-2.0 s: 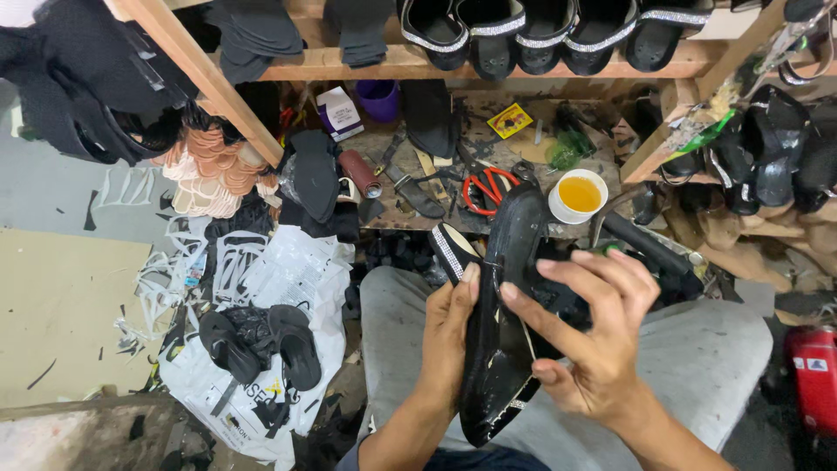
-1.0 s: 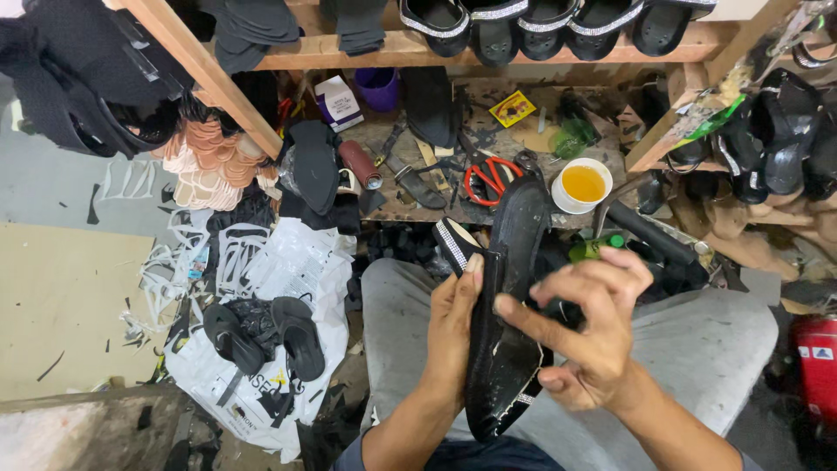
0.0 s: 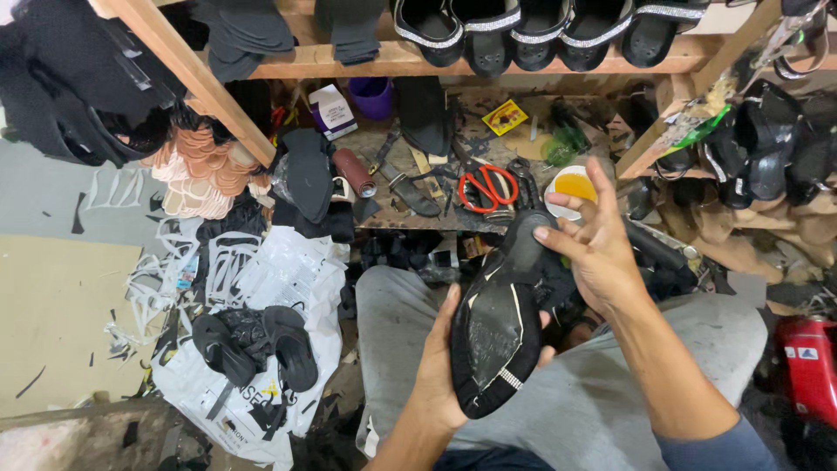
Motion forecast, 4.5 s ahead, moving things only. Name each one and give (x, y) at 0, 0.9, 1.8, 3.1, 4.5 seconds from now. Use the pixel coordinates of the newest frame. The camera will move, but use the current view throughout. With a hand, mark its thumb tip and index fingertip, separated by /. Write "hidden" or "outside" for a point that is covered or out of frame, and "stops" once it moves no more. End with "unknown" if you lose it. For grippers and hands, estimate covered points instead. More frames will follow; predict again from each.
black pointed shoe with rhinestone straps: (501, 318) (483, 299) (483, 300) (478, 309) (511, 278)
left hand: (453, 291)/(509, 294) (443, 275)/(483, 268) (448, 271)/(480, 270) (442, 284)/(477, 276) (477, 252)/(515, 254)
right hand: (548, 229)/(581, 164) (537, 318)/(493, 276) (518, 343)/(485, 279) (562, 200)/(578, 195) (528, 370)/(499, 296)

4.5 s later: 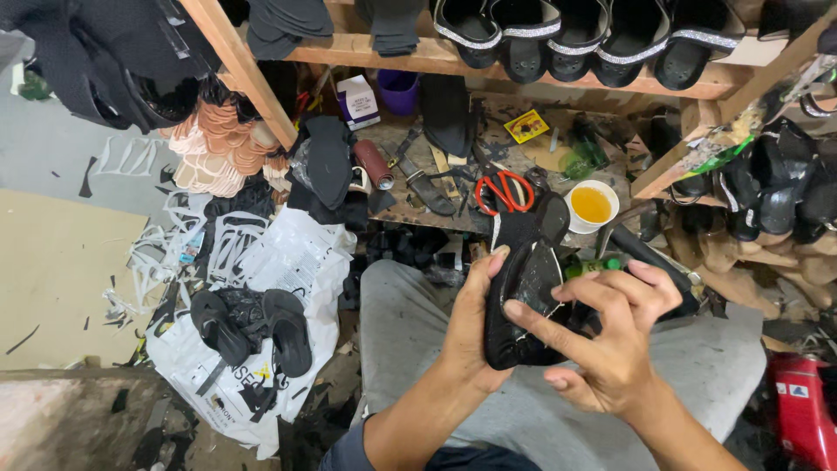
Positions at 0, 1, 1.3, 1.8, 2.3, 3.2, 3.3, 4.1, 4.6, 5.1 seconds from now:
black pointed shoe with rhinestone straps: (526, 281) (522, 289) (523, 289) (522, 281) (507, 250) (484, 278) (494, 280) (516, 301) (523, 310) (524, 345)
left hand: (495, 253)/(532, 258) (495, 253)/(528, 264) (493, 253)/(524, 266) (491, 250)/(533, 253) (514, 302)/(465, 218) (516, 320)/(447, 271) (523, 322)/(459, 275) (543, 346)/(485, 291) (548, 361)/(490, 293) (543, 396)/(494, 285)
right hand: (543, 369)/(517, 295) (533, 391)/(510, 327) (528, 398)/(507, 336) (621, 260)/(636, 204) (589, 262)/(599, 222) (580, 209)/(591, 213) (591, 216)/(581, 224) (587, 342)/(525, 290) (583, 349)/(526, 300) (536, 347)/(525, 294)

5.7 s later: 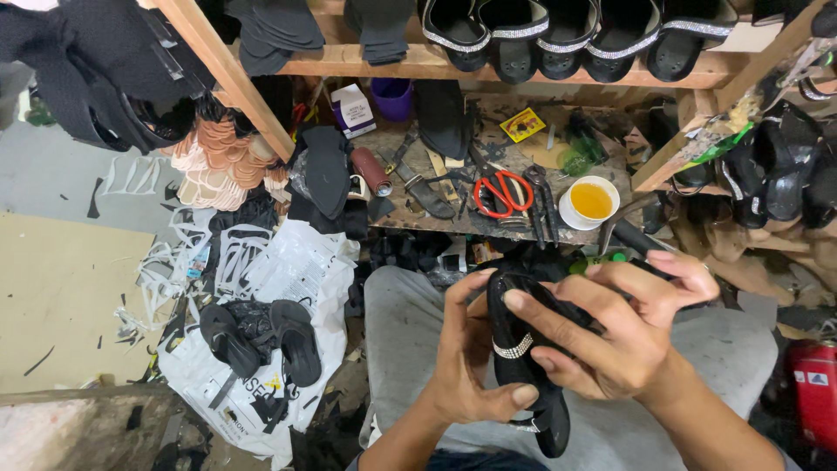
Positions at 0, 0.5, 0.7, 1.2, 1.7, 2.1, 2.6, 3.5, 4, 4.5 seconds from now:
black pointed shoe with rhinestone straps: (527, 356) (465, 347) (471, 350) (492, 336) (503, 331) (507, 335) (505, 344) (503, 345) (504, 346) (484, 351)
left hand: (531, 393)/(489, 270) (419, 301)/(450, 280) (425, 307)/(434, 288) (460, 318)/(463, 255) (488, 334)/(483, 259) (487, 340)/(485, 264) (476, 338)/(484, 262) (477, 319)/(485, 258) (476, 321)/(489, 259) (440, 329)/(468, 286)
right hand: (533, 350)/(519, 298) (584, 206)/(592, 176) (575, 218)/(587, 205) (588, 212)/(584, 223) (537, 321)/(527, 238) (525, 335)/(522, 248) (535, 347)/(518, 270) (537, 365)/(513, 297) (549, 327)/(516, 291) (597, 213)/(586, 194)

